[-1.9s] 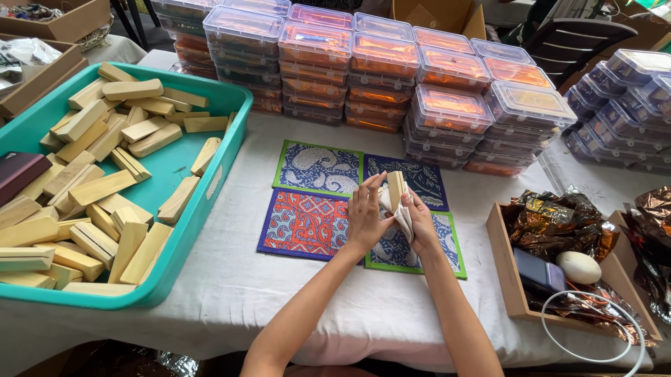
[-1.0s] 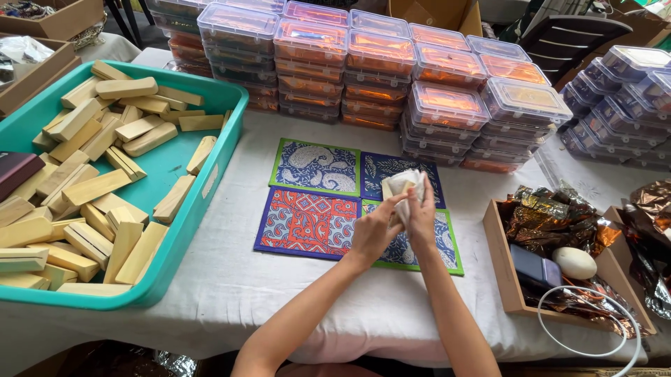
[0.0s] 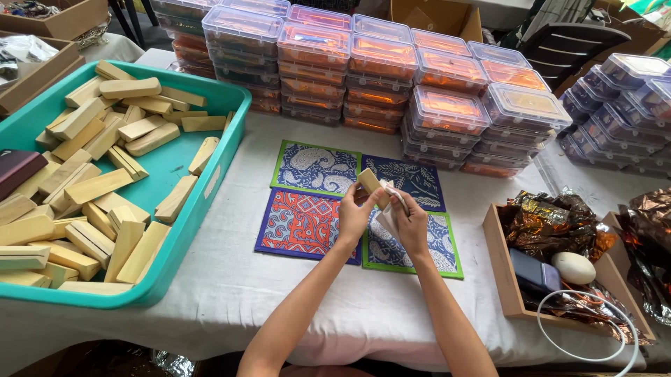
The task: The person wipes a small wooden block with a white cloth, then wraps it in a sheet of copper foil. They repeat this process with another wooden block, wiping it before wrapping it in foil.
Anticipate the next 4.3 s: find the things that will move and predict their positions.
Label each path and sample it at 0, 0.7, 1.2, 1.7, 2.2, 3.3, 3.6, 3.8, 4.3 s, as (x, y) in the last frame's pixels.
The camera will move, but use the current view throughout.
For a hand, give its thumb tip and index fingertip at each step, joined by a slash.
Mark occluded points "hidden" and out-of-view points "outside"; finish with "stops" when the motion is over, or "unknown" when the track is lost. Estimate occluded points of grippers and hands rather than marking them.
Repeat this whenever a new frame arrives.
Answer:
small wooden block: (372, 185) (371, 204) (369, 206) (369, 206) (369, 206) (369, 206) (369, 206) (369, 206) (371, 199)
small wooden block: hidden (396, 192) (424, 211) (412, 209) (393, 183) (375, 192) (376, 193) (376, 190) (403, 186)
white cloth: (391, 209) (407, 193) (445, 189) (418, 196) (403, 204) (466, 162) (458, 187) stops
left hand: (381, 191)/(369, 180) (383, 195)/(368, 177) (406, 214)/(411, 197) (413, 223)/(396, 179) (390, 197)/(368, 171) (373, 182)/(366, 178) (374, 183)/(367, 179) (372, 180)/(365, 177) (381, 210)/(368, 187)
right hand: (394, 197)/(393, 187) (400, 199)/(403, 185) (445, 183)/(439, 185) (430, 191)/(409, 194) (404, 192)/(394, 183) (466, 177)/(472, 167) (435, 188)/(440, 171) (392, 184)/(392, 171) (395, 192)/(405, 175)

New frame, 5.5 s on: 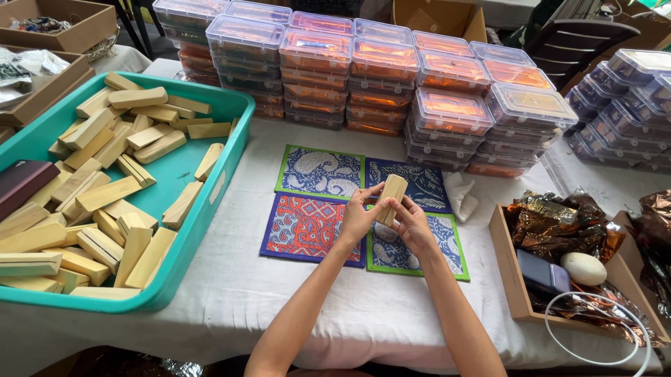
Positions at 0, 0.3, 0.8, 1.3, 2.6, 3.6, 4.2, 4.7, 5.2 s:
small wooden block: (394, 201) (402, 193) (390, 198) (387, 207) stops
left hand: (389, 200)/(382, 182) (392, 200)/(383, 185) (381, 210)/(376, 188) (375, 216)/(373, 193) (368, 216)/(371, 194) (372, 219)/(372, 196) (376, 218)/(371, 187) (377, 195)/(371, 185) (378, 199)/(376, 190)
right hand: (394, 200)/(390, 192) (402, 195)/(401, 185) (412, 196)/(414, 185) (430, 196)/(442, 185) (396, 224)/(398, 198) (397, 224)/(400, 199) (397, 223)/(403, 198) (493, 173)/(499, 164) (556, 220)/(570, 213)

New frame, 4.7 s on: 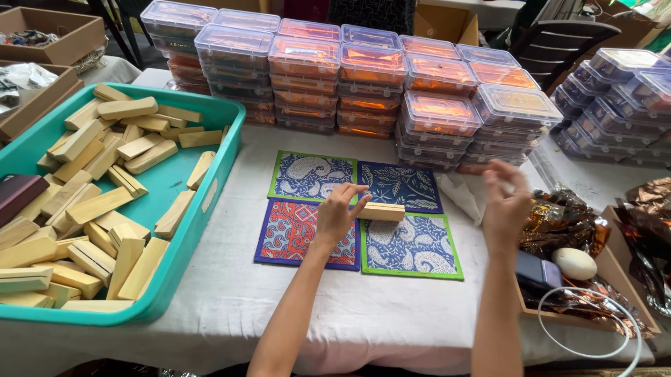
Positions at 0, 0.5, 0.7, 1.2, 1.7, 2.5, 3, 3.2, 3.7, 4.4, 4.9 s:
small wooden block: (381, 209) (381, 209) (381, 209) (381, 209) (381, 209) (381, 209) (381, 209) (382, 208) (384, 204) (388, 200) (428, 185)
small wooden block: (381, 215) (381, 215) (381, 215) (381, 215) (381, 215) (381, 215) (381, 215) (382, 213) (384, 209) (388, 204) (426, 190)
copper foil sheet with silver backing: hidden hidden hidden hidden (541, 210) (549, 204) (495, 88) (449, 91) (411, 157) (377, 169) (372, 186)
left hand: (371, 197)/(365, 188) (372, 201)/(370, 193) (372, 200)/(371, 192) (468, 221)/(460, 216) (541, 242)/(537, 232) (579, 216)/(576, 211) (532, 127)/(520, 127) (471, 142)/(464, 132) (406, 224)/(410, 195) (371, 185)/(367, 180) (380, 212)/(379, 206)
right hand: (484, 173)/(490, 164) (548, 218)/(561, 211) (555, 231)/(580, 224) (568, 248)/(600, 238) (559, 259)/(579, 241) (560, 255)/(580, 247) (544, 230)/(570, 214) (498, 175)/(510, 160) (424, 172)/(436, 157) (389, 212)/(392, 189) (425, 200)/(433, 179)

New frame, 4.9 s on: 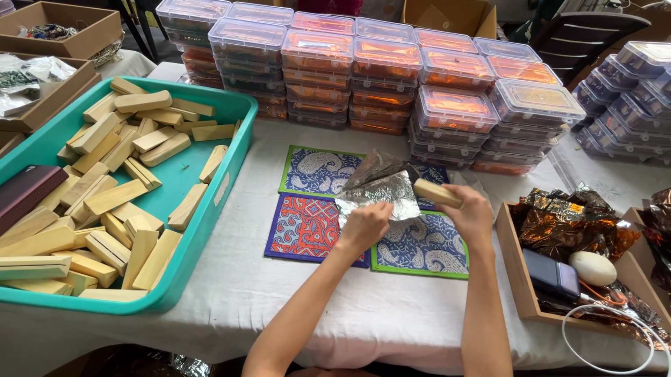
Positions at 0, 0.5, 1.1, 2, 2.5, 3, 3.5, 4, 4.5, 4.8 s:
small wooden block: (437, 191) (404, 196) (390, 212) (385, 206) (388, 207) (394, 209) (389, 210) (387, 208) hidden hidden
small wooden block: (435, 196) (402, 202) (390, 218) (385, 214) (388, 215) (394, 217) hidden hidden hidden hidden
left hand: (385, 218)/(385, 211) (390, 225)/(385, 218) (381, 227)/(383, 205) (378, 216)/(372, 202) (391, 235)/(385, 216) (387, 231)/(383, 227) (391, 230)/(382, 211) (379, 223)/(376, 209) (381, 223)/(376, 214) (390, 226)/(380, 210)
right hand: (433, 207)/(443, 184) (406, 212)/(407, 191) (392, 229)/(390, 206) (391, 214)/(389, 199) (391, 215)/(389, 200) (394, 214)/(391, 201) (392, 228)/(390, 202) (392, 224)/(391, 204) stops

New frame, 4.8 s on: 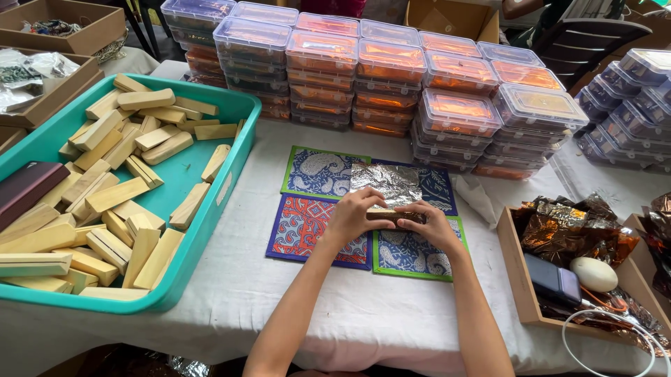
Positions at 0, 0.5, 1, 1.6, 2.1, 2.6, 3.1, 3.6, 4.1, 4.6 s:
copper foil sheet with silver backing: (387, 192) (390, 194) (392, 190) (387, 197) (387, 199) (389, 194) (387, 196) (388, 198) (388, 203) (388, 205)
left hand: (392, 227)/(382, 210) (382, 228)/(386, 210) (383, 225)/(386, 208) (388, 230)/(385, 211) (384, 235)/(378, 209) (356, 213)/(352, 203) (355, 226)/(355, 198) (387, 224)/(382, 206) (382, 230)/(380, 204) (383, 235)/(376, 215)

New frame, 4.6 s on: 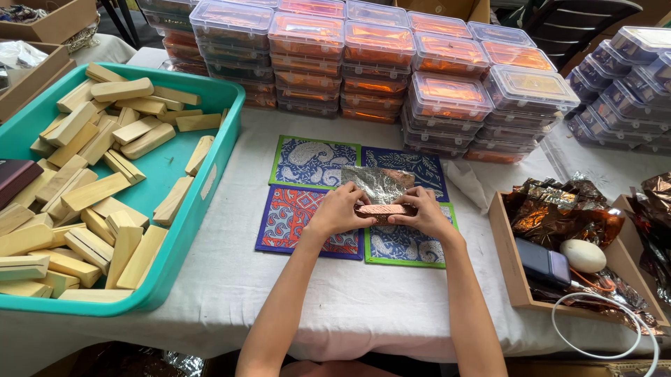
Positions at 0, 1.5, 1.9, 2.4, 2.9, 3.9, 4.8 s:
copper foil sheet with silver backing: (379, 195) (375, 198) (379, 199) (381, 201) (378, 210) (387, 193) (411, 185)
left hand: (374, 226)/(366, 205) (374, 215)/(365, 202) (371, 213)/(363, 199) (365, 196)/(364, 187) (372, 206)/(364, 204) (389, 198)/(383, 189) (382, 187)/(382, 193)
right hand: (389, 225)/(394, 207) (391, 212)/(393, 198) (391, 208)/(394, 199) (391, 208)/(394, 199) (392, 205)/(395, 200) (415, 185)/(403, 172) (418, 186)/(418, 182)

